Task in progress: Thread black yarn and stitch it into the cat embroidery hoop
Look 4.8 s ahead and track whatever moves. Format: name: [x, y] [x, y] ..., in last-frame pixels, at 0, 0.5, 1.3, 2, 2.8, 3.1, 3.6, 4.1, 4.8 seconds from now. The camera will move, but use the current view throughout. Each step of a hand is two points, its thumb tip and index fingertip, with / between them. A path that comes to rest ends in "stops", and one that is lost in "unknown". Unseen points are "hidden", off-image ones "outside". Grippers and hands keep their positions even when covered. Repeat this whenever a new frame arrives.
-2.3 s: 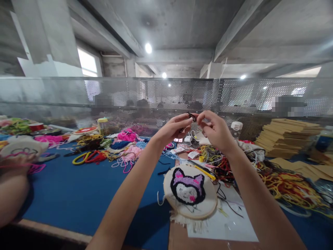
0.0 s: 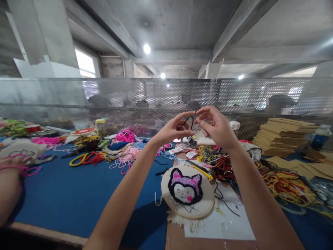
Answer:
black yarn strand: [190, 119] [194, 120] [196, 120] [185, 131] [184, 127] [183, 124] [183, 127] [188, 129] [189, 129]
left hand: [194, 133]/[197, 114] [188, 121]/[194, 124] [186, 129]/[190, 131] [190, 127]/[192, 126] [187, 124]/[187, 124] [184, 122]/[185, 122] [185, 123]/[189, 123] [190, 131]/[193, 125] [191, 123]/[193, 125]
right hand: [198, 121]/[198, 115] [203, 121]/[193, 115] [203, 120]/[193, 116] [194, 126]/[181, 123] [194, 126]/[190, 124] [194, 125]/[189, 124] [194, 124]/[185, 123] [197, 123]/[187, 121] [195, 123]/[187, 120]

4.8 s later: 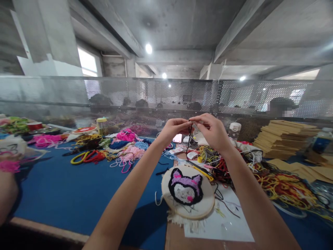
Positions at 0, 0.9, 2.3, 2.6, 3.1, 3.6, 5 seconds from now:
black yarn strand: [190, 129] [189, 129] [190, 130] [188, 140] [188, 136] [192, 125] [193, 126]
left hand: [193, 124]/[194, 125] [192, 124]/[191, 126] [187, 126]/[185, 130] [183, 129]/[181, 135] [185, 127]/[183, 132] [189, 129]/[185, 133] [188, 126]/[183, 131]
right hand: [197, 123]/[189, 120] [196, 123]/[191, 122] [193, 126]/[188, 125] [192, 135]/[186, 137] [193, 131]/[187, 131] [197, 124]/[192, 123] [196, 124]/[192, 124]

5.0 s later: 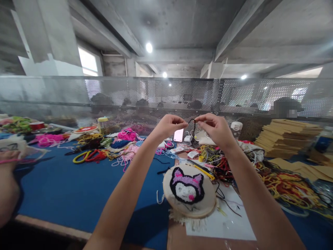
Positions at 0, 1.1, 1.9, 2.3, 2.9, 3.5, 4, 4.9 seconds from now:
black yarn strand: [195, 125] [191, 134] [194, 126] [195, 126] [193, 127] [192, 135] [191, 137] [190, 138]
right hand: [198, 123]/[194, 123] [196, 127]/[191, 129] [200, 122]/[194, 123] [200, 121]/[195, 120] [198, 122]/[193, 122] [197, 128]/[192, 129] [196, 130]/[192, 131] [195, 131]/[190, 133]

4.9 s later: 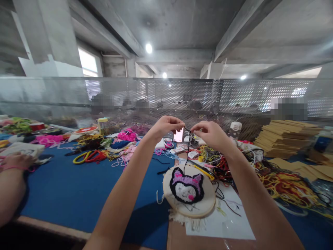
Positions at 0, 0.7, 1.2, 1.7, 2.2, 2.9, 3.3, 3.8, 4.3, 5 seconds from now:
black yarn strand: [189, 138] [188, 132] [190, 129] [188, 130] [194, 133] [190, 129] [188, 138] [190, 122] [187, 129] [190, 121]
left hand: [186, 125]/[184, 129] [191, 124]/[189, 125] [188, 122]/[189, 126] [187, 124]/[187, 129] [194, 122]/[191, 130] [190, 115]/[189, 118] [189, 119]/[190, 123] [182, 113]/[182, 117] [188, 119]/[188, 123] [181, 113]/[182, 116]
right hand: [194, 132]/[190, 133] [193, 124]/[191, 124] [194, 122]/[191, 120] [192, 123]/[189, 122] [196, 126]/[193, 126] [192, 121]/[191, 120] [189, 126]/[190, 129] [195, 124]/[191, 126] [185, 134]/[184, 127] [195, 124]/[191, 124]

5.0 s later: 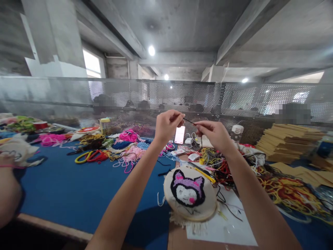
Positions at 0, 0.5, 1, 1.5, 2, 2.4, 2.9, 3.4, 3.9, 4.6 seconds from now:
black yarn strand: [193, 124] [181, 123] [176, 122] [177, 119] [175, 117] [177, 122] [182, 118] [182, 117] [183, 121] [185, 105]
left hand: [184, 115]/[185, 119] [167, 107]/[168, 109] [158, 104]/[158, 106] [159, 106]/[160, 106] [162, 110]/[162, 108] [160, 107]/[162, 107] [164, 111]/[165, 112] [163, 111]/[164, 112] [164, 112]/[167, 114] [188, 109]/[188, 111]
right hand: [197, 126]/[193, 126] [195, 138]/[195, 140] [194, 138]/[193, 140] [196, 134]/[196, 136] [197, 134]/[196, 136] [196, 136]/[196, 139] [202, 124]/[202, 125] [207, 123]/[208, 124] [205, 129]/[205, 132] [182, 113]/[179, 113]

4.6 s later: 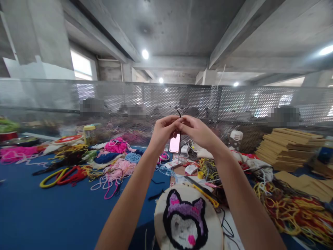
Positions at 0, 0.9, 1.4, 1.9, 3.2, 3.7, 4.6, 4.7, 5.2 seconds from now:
black yarn strand: [180, 115] [189, 141] [193, 143] [195, 147] [188, 144] [187, 132] [187, 133] [187, 133] [191, 127]
thin metal needle: hidden hidden hidden hidden [174, 123] [178, 124] [186, 126] [184, 126] [189, 133]
left hand: [184, 120]/[184, 122] [193, 126]/[197, 128] [193, 127]/[195, 132] [191, 128]/[192, 130] [175, 125]/[178, 128] [190, 142]/[193, 145] [185, 128]/[189, 129] [183, 127]/[188, 129] [188, 136]/[192, 135]
right hand: [177, 125]/[173, 124] [189, 134]/[189, 130] [192, 134]/[189, 135] [191, 133]/[191, 134] [189, 143]/[191, 146] [192, 134]/[192, 136] [191, 136]/[192, 138] [191, 136]/[192, 138] [195, 130]/[196, 133]

